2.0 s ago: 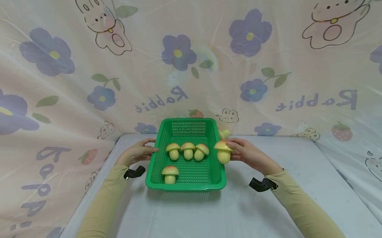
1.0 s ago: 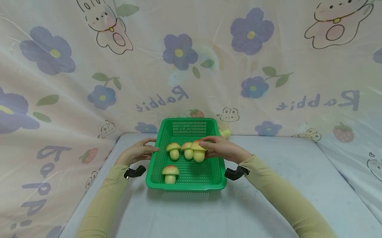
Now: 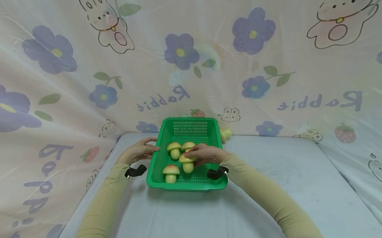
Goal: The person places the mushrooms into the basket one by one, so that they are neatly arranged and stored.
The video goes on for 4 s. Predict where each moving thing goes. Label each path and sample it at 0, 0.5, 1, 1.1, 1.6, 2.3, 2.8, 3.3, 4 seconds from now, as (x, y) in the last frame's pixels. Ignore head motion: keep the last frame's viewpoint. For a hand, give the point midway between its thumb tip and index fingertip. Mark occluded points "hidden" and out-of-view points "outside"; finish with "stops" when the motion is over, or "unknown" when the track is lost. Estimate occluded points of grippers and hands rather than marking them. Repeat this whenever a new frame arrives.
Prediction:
yellow toy mushroom with reddish cap: (187, 162) (187, 166) (188, 169) (188, 170) (188, 173) stops
right hand: (187, 157) (186, 161) (187, 165) (188, 166) (189, 168) (189, 171) (188, 168) (188, 161) (198, 147)

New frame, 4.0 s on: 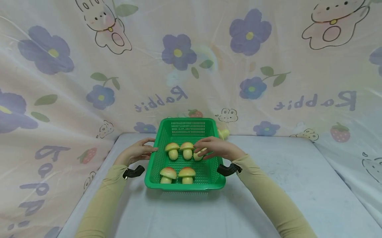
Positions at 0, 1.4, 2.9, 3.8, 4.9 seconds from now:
right hand: (196, 147) (234, 129) (225, 132) (225, 134) (227, 139)

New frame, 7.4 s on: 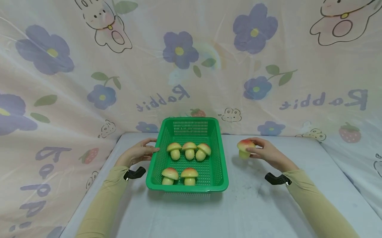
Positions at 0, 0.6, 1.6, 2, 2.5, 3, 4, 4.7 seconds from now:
yellow toy mushroom with reddish cap: (245, 148) (244, 146) (227, 147) (220, 151) (207, 156) (204, 163) (205, 172) (206, 177)
right hand: (248, 146) (247, 143) (230, 144) (221, 149) (207, 153) (203, 161) (200, 167) (207, 171)

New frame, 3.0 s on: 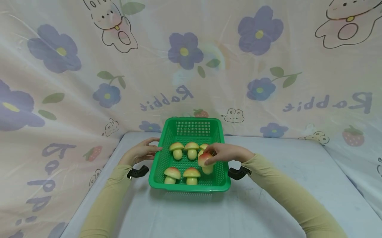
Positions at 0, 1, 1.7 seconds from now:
yellow toy mushroom with reddish cap: (207, 163) (207, 172) (209, 177)
right hand: (206, 161) (203, 167) (209, 171)

